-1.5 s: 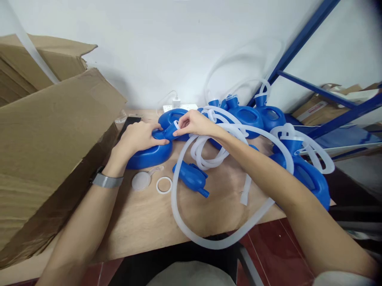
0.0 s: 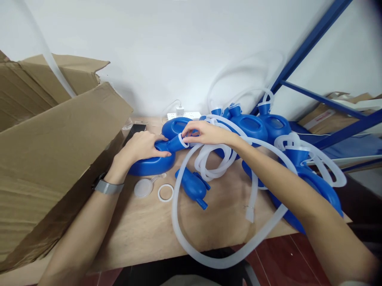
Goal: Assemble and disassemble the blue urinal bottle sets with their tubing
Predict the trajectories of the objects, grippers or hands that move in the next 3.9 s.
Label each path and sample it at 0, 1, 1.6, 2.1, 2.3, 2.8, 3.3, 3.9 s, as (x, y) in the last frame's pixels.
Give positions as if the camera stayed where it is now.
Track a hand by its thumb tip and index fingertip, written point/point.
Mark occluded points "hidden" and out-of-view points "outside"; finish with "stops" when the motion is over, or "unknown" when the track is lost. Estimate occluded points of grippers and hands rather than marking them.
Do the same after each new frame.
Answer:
blue urinal bottle: (151, 160) (155, 156) (168, 267) outside outside outside outside outside
white plastic ring: (184, 141) (188, 140) (227, 211) (243, 277) (224, 250) (235, 233) (238, 274) (231, 283)
left hand: (170, 153)/(166, 139) (174, 151)/(171, 136) (199, 244)/(198, 206) outside outside/(204, 258) (217, 255)/(223, 226) outside outside
right hand: (184, 143)/(184, 140) (189, 134)/(185, 134) (223, 263)/(232, 240) outside outside/(239, 242) outside/(198, 200) outside outside

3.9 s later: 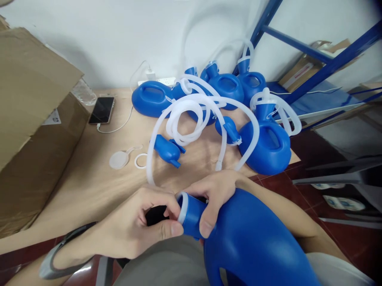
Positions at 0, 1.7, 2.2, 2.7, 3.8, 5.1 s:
blue urinal bottle: (252, 242) (140, 176) (120, 217) (88, 193) (84, 178) (87, 181)
white plastic ring: (182, 208) hidden (79, 185) (51, 194) (146, 163) (150, 166)
right hand: (214, 250)/(191, 230) (199, 167)/(207, 141) (147, 239)/(152, 193) (140, 202)/(143, 171) (169, 157)/(163, 137) (155, 153)/(144, 148)

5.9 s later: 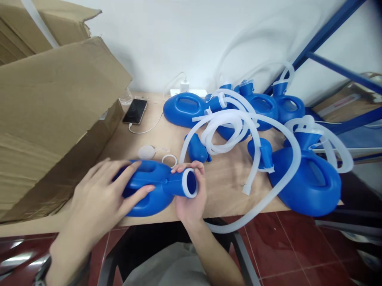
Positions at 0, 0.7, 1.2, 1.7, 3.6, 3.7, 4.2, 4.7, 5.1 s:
blue urinal bottle: (142, 188) (143, 190) (143, 187) (143, 188) (116, 183) stops
white plastic ring: (190, 183) (195, 185) (191, 183) (195, 185) (168, 162) stops
white plastic ring: (169, 160) (169, 160) (169, 160) (169, 160) (213, 192) (212, 195) (207, 206) (204, 197) (200, 194)
left hand: (150, 185)/(145, 164) (156, 196)/(141, 184) stops
right hand: (194, 167)/(190, 168) (200, 175)/(190, 171) (189, 175)/(192, 172) (201, 167)/(195, 160) (222, 199)/(215, 200) (211, 207)/(201, 212) (206, 198)/(198, 204) (198, 184)/(196, 185) (199, 169)/(195, 164)

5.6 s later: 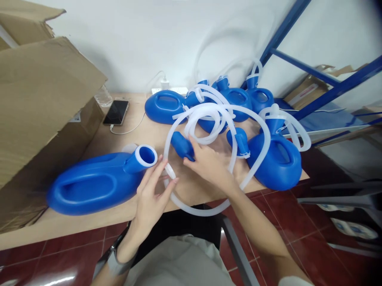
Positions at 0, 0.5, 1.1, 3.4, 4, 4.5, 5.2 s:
white plastic ring: (169, 171) (183, 172) (182, 174) (205, 178) (201, 192) (191, 181) (187, 170)
blue funnel cup with spout: (183, 146) (208, 176) (209, 172) (218, 178) (213, 184) (209, 181) (206, 174)
left hand: (175, 178)/(168, 159) (186, 185)/(182, 157) (186, 187)/(181, 159) (185, 192)/(200, 133) (193, 158)/(221, 152) (180, 169)/(189, 156) unknown
right hand: (188, 157)/(188, 134) (231, 172)/(208, 164) (229, 178)/(223, 148) (221, 180)/(225, 167) (208, 190)/(217, 170) (207, 184)/(218, 168) (203, 178)/(212, 163)

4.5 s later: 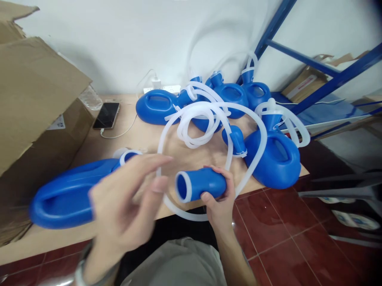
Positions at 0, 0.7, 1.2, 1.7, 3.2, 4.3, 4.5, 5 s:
white plastic ring: (183, 187) (181, 173) (178, 173) (183, 166) (175, 174) (182, 187) stops
blue funnel cup with spout: (204, 184) (201, 176) (199, 175) (202, 169) (201, 176) (198, 187) (197, 191) (194, 200)
translucent white lid with strap: (120, 153) hidden hidden (131, 133) (167, 175) (173, 189) (173, 185) (168, 190)
right hand: (200, 189)/(212, 171) (198, 180)/(208, 164) (195, 180)/(203, 165) (198, 174)/(212, 160) (199, 199)/(221, 166) (214, 170)/(194, 176) (208, 170)/(190, 166) (204, 175)/(187, 180)

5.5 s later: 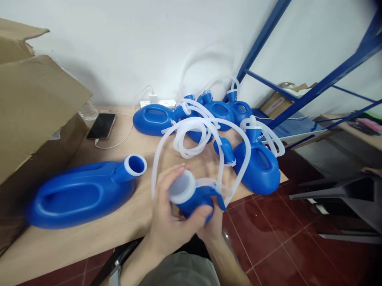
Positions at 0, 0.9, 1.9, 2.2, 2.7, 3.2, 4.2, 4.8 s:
white plastic ring: (184, 193) (157, 174) (153, 194) (150, 196) (153, 202) (161, 209) (160, 205) (163, 216)
blue funnel cup with spout: (195, 203) (163, 189) (162, 210) (161, 211) (162, 214) (166, 218) (166, 216) (168, 229)
translucent white lid with strap: (181, 185) (154, 168) (151, 184) (147, 187) (150, 191) (158, 197) (156, 194) (158, 204)
left hand: (199, 200)/(185, 171) (174, 178)/(160, 166) (171, 197)/(159, 185) (171, 196)/(156, 186) (171, 201)/(159, 191) (175, 206)/(166, 195) (176, 203)/(168, 193) (178, 211)/(170, 200)
right hand: (209, 187)/(188, 188) (210, 182)/(210, 160) (188, 187)/(185, 178) (184, 190)/(183, 173) (180, 190)/(183, 183) (183, 189)/(181, 192) (188, 191)/(188, 189) (185, 205)/(188, 201)

